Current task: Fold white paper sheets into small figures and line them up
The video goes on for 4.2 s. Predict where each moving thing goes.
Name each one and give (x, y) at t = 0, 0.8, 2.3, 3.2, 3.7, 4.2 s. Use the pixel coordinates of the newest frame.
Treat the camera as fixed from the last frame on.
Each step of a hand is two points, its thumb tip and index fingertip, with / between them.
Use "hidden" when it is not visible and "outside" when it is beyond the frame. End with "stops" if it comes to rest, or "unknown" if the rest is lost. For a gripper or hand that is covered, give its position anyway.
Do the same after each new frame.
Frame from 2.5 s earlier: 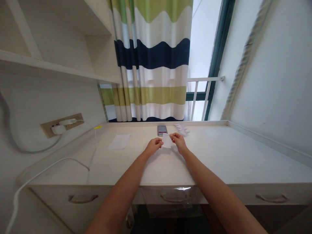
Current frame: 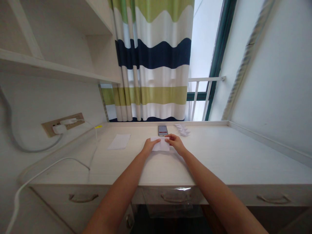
left hand: (161, 140)/(159, 140) (159, 139)/(158, 140) (163, 145)/(162, 138) stops

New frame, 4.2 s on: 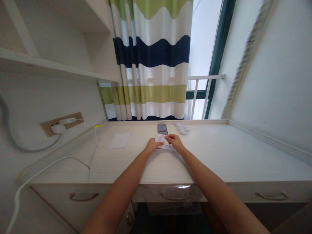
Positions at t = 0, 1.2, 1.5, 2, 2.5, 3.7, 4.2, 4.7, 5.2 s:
folded white paper sheet: (163, 142) (160, 139) (164, 143) (165, 144) stops
left hand: (165, 144)/(163, 140) (161, 140)/(159, 138) (165, 143)/(164, 141) (163, 140)/(166, 136) (164, 140)/(163, 137) (165, 146)/(165, 148) stops

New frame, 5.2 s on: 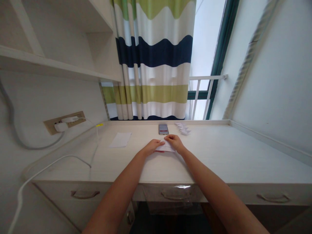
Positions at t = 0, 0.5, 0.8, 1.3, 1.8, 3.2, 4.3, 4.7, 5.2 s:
folded white paper sheet: (166, 146) (167, 144) (168, 143) (166, 146) (165, 147) (160, 142) (164, 136) stops
left hand: (166, 143)/(165, 146) (165, 140)/(166, 145) (164, 139)/(165, 143) (164, 142)/(163, 145) (164, 141)/(163, 145) (160, 140)/(160, 140) (162, 138)/(161, 138) (160, 135)/(160, 135) (160, 135)/(159, 132)
right hand: (164, 138)/(165, 141) (166, 137)/(167, 139) (168, 136)/(169, 138) (165, 138)/(166, 141) (164, 139)/(165, 142) (165, 145)/(162, 139) (169, 136)/(169, 137) (168, 135)/(168, 136) (168, 135)/(167, 131)

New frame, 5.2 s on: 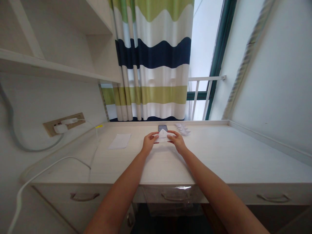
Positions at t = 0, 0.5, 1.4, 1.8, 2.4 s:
right hand: (167, 136)/(167, 132) (165, 137)/(164, 136) (164, 142)/(164, 139) (167, 139)/(167, 137) (170, 138)/(170, 137)

